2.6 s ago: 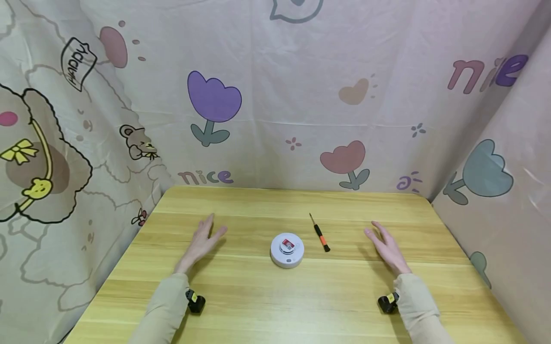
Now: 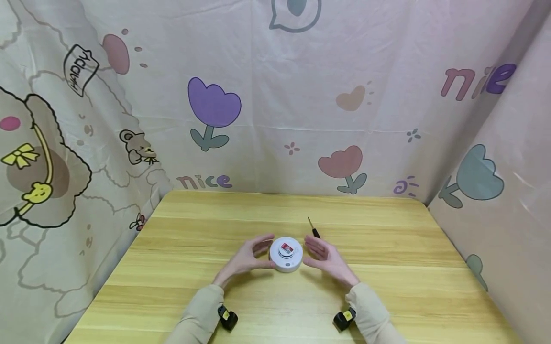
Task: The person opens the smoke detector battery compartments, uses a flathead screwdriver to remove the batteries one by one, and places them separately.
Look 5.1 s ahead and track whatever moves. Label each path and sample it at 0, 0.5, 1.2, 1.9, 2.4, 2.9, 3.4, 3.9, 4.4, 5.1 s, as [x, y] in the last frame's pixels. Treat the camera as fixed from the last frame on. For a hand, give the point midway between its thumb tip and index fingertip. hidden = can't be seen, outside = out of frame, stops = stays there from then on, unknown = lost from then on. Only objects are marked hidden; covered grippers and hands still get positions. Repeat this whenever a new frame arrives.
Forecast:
right hand: [302, 251] [297, 254] [294, 256] [292, 257] [293, 257] [292, 258] [292, 260] [291, 259] [293, 257] [294, 253]

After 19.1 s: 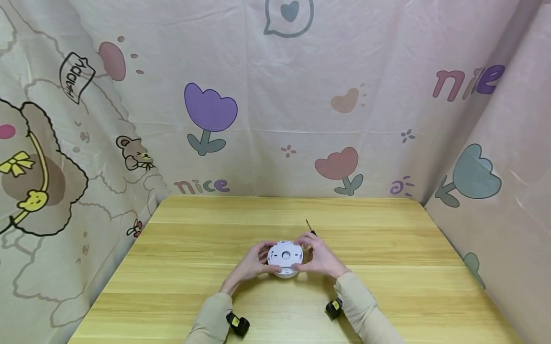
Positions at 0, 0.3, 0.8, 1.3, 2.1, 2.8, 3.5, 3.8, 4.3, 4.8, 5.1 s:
white oblong cover plate: [286, 255] [290, 253] [303, 248] [314, 243] [334, 241] [340, 243] stops
right hand: [288, 260] [292, 258] [305, 253] [317, 248] [336, 247] [342, 249] [341, 252] [342, 251] [342, 251] [343, 247] [345, 245]

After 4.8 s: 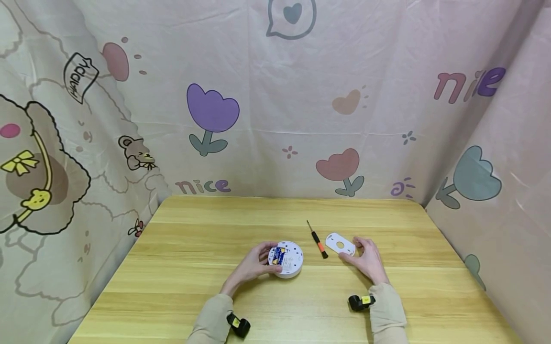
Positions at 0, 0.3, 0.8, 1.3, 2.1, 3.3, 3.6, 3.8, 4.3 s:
right hand: [344, 248] [346, 245] [348, 242] [349, 242] [344, 241] [292, 259] stops

